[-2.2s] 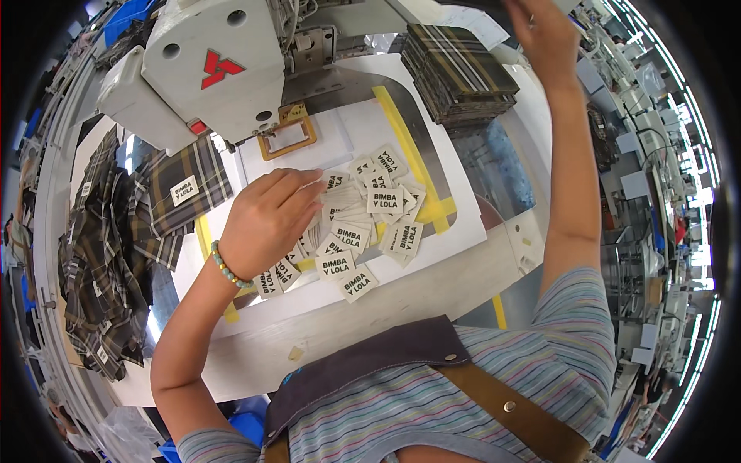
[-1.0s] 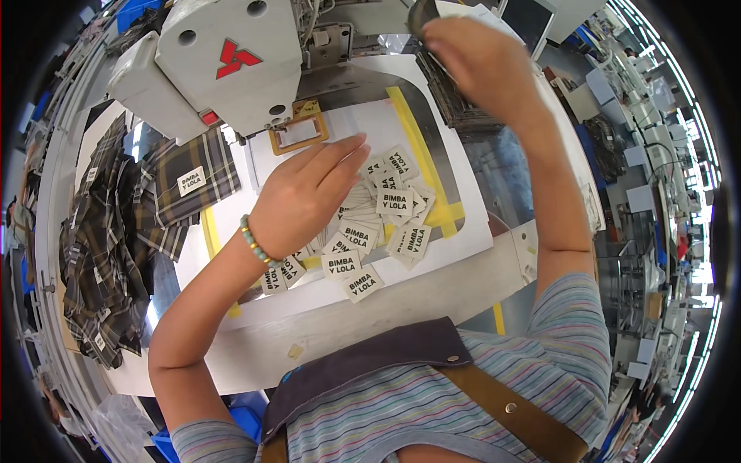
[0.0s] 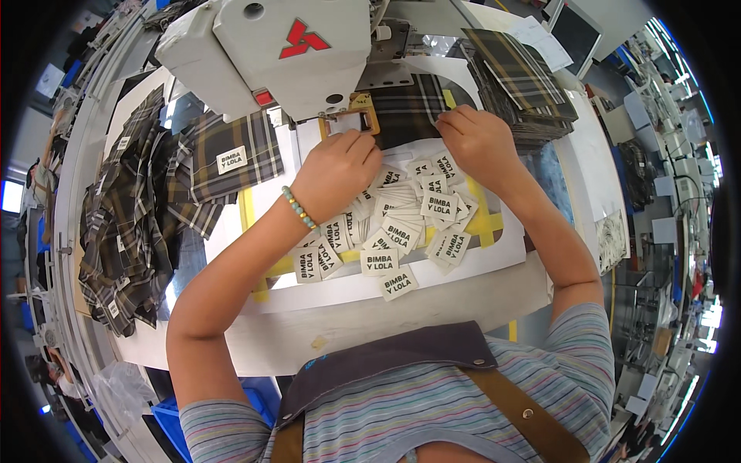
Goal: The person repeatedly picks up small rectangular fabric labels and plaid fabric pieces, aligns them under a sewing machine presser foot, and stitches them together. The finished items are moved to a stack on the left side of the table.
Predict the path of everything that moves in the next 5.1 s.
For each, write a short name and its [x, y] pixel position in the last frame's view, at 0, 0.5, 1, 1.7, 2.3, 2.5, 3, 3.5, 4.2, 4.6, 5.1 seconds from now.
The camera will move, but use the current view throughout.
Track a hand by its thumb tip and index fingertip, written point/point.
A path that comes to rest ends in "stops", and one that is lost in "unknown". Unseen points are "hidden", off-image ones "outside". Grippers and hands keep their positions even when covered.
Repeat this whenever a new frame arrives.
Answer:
dark plaid fabric piece: [403, 110] [377, 125] [373, 122] [356, 131] [350, 133] stops
white BIMBA Y LOLA label: [398, 282] [398, 282] [398, 282] [398, 282] [398, 282] [398, 282] [398, 282] [398, 282] [400, 247] [397, 264] [405, 270]
left hand: [359, 166]/[370, 153] [336, 172]/[343, 162] [337, 168]/[345, 158] [307, 188]/[313, 161] [299, 196]/[310, 169] [292, 188]/[300, 164] [304, 198]/[309, 174] [331, 263]/[306, 179] [391, 265]/[387, 172] [401, 258]/[401, 174] [321, 193]/[329, 163]
right hand: [449, 137]/[443, 129] [431, 137]/[420, 129] [433, 125]/[423, 118] [429, 144]/[407, 129] [420, 162]/[404, 142] [422, 161]/[403, 142] [420, 167]/[403, 150] [430, 259]/[409, 198] [422, 228]/[428, 162] [410, 247]/[404, 182] [428, 184]/[411, 156]

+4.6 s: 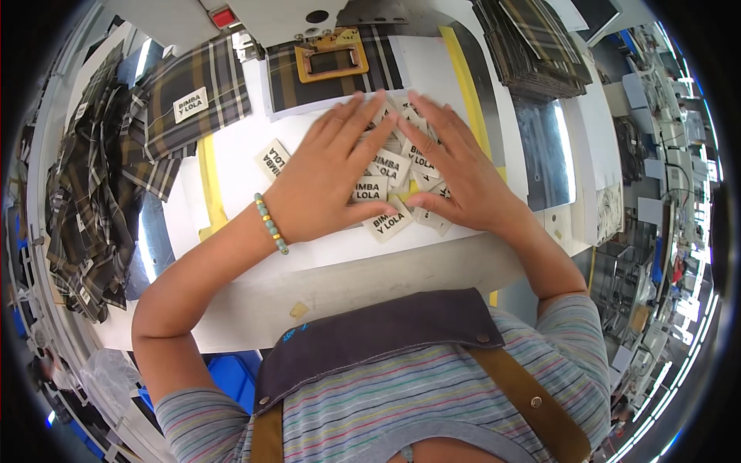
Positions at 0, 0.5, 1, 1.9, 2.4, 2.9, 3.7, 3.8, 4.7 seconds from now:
white BIMBA Y LOLA label: [276, 161] [276, 161] [285, 167] [285, 133] [337, 147] [347, 57] [335, 56] [333, 57] [328, 60]
white BIMBA Y LOLA label: [389, 220] [397, 233] stops
pile of white printed labels: [394, 160] [391, 165] [394, 182] [412, 164] stops
left hand: [393, 212]/[396, 114] [297, 135]/[308, 97] [287, 170]/[273, 145] [288, 147]/[272, 123] [318, 151]/[321, 141] [320, 192]/[330, 131] [328, 120]/[329, 70] [327, 120]/[327, 70] [308, 103]/[299, 73]
right hand: [403, 200]/[399, 124] [430, 127]/[410, 93] [378, 204]/[350, 182] [307, 126]/[289, 114] [357, 136]/[349, 129] [360, 45]/[363, 51] [345, 51]/[349, 48] [347, 51]/[350, 48] [358, 75]/[329, 69]

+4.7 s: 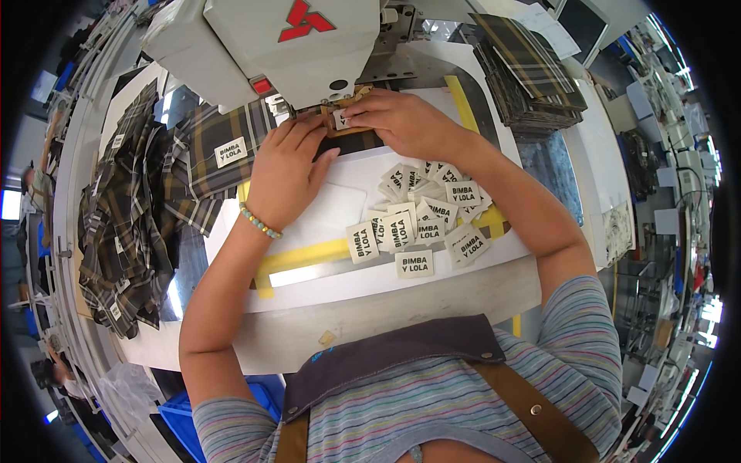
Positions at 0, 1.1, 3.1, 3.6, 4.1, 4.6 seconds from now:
white BIMBA Y LOLA label: [348, 118] [347, 120] [338, 120] [337, 114] stops
small bunch of white labels: [467, 245] [467, 245] [467, 245] [467, 245] [467, 245] [450, 299]
left hand: [333, 154]/[324, 127] [322, 168]/[316, 134] [323, 151]/[333, 124] [324, 147]/[333, 119] [300, 143]/[312, 117] [278, 153]/[279, 123]
right hand: [375, 126]/[350, 122] [377, 123]/[346, 125] [452, 96]/[435, 89] [451, 99]/[436, 91] [444, 137]/[430, 121] [442, 289]/[434, 283]

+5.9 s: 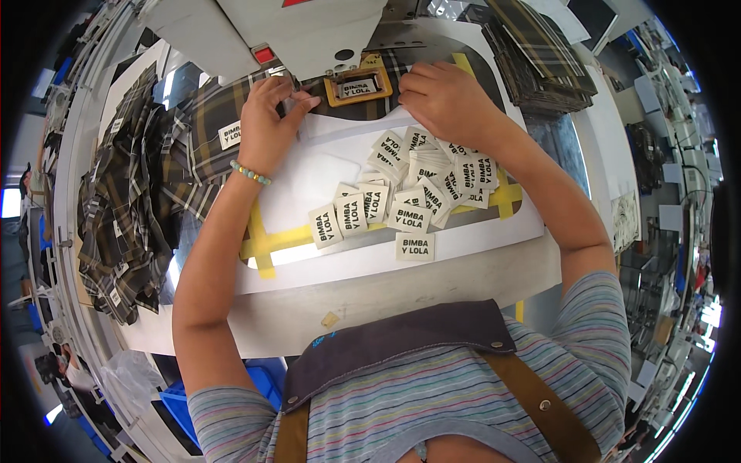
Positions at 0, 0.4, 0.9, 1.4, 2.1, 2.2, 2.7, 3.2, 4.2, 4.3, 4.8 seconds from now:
dark plaid fabric piece: [353, 93] [271, 107] [236, 123] stops
white BIMBA Y LOLA label: [358, 88] [274, 105] [231, 125] stops
small translucent backing sheet: hidden hidden hidden [322, 153] [324, 163] [324, 161] [401, 88] [387, 89] [367, 86] [364, 85] [358, 87]
left hand: [309, 108]/[303, 102] [233, 136]/[231, 134] [225, 135]/[240, 100] [320, 153]/[314, 128] [328, 175]/[318, 149] [327, 174]/[318, 148] [345, 161]/[344, 133] [361, 164]/[364, 120] [368, 167]/[370, 121] [371, 168]/[372, 121] [350, 160]/[348, 117]
right hand: [411, 113]/[410, 105] [421, 127]/[419, 114] [392, 153]/[384, 140] [336, 162]/[328, 153] [341, 155]/[345, 148] [340, 151]/[344, 142] [413, 90]/[415, 84] [394, 81]/[393, 75] [391, 82]/[388, 83] [387, 80]/[385, 81] [406, 117]/[394, 93]

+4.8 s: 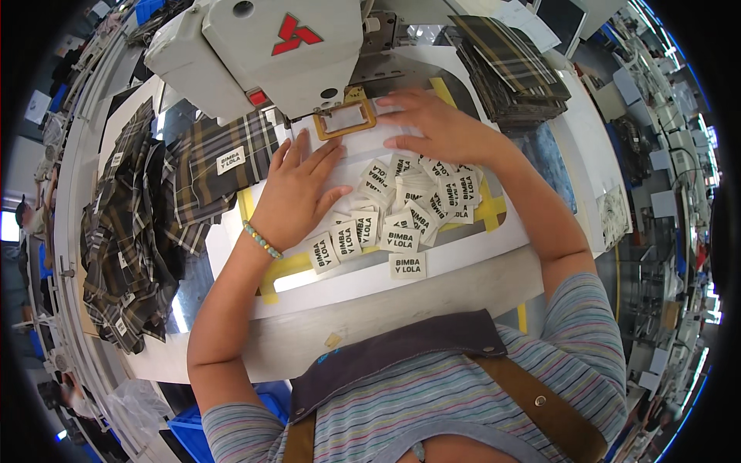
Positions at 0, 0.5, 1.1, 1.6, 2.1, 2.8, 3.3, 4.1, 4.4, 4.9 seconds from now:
dark plaid fabric piece: [505, 57] [505, 57] [505, 57] [505, 57] [503, 37] [433, 110] [379, 116] [344, 125] stops
left hand: [342, 189]/[338, 148] [335, 188]/[336, 151] [354, 192]/[343, 141] [360, 192]/[340, 137] [356, 186]/[360, 152] [412, 152]/[423, 142] [337, 158]/[344, 147] [303, 196]/[307, 166] stops
right hand: [392, 144]/[379, 121] [374, 173]/[366, 133] [368, 173]/[360, 131] [466, 91]/[466, 67] [511, 63]/[508, 58] [459, 153]/[461, 142] [421, 149]/[417, 147] [410, 159]/[393, 132] [415, 155]/[397, 127] [419, 157]/[400, 135]

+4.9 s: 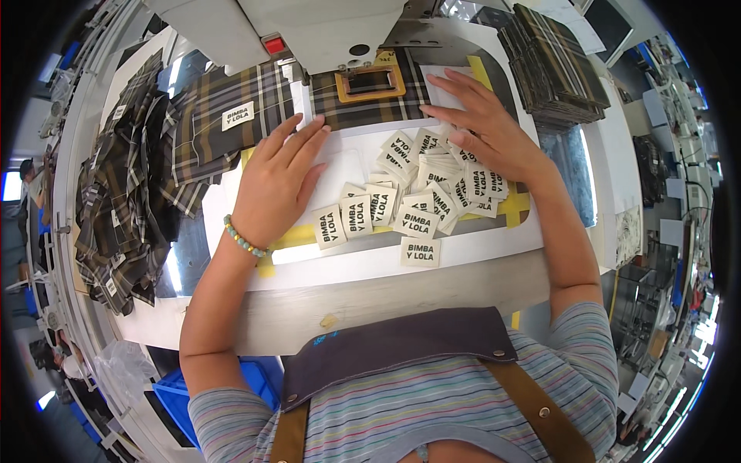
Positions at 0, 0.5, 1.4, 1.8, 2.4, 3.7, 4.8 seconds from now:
white BIMBA Y LOLA label: [420, 252] [420, 252] [431, 223] [428, 227] [407, 184] [371, 89] [362, 89]
pile of white printed labels: [420, 186] [420, 186] [408, 179] [406, 178] [420, 183] stops
left hand: [317, 165]/[323, 130] [315, 168]/[321, 136] [369, 232]/[370, 143] [372, 223]/[375, 152] [387, 197]/[382, 190] [354, 144]/[359, 95] [330, 131]/[331, 97]
right hand: [446, 136]/[426, 109] [446, 139]/[427, 115] [429, 217]/[411, 163] [436, 237]/[440, 221] [427, 185]/[422, 170] [398, 83]/[386, 77] [395, 100]/[363, 95]

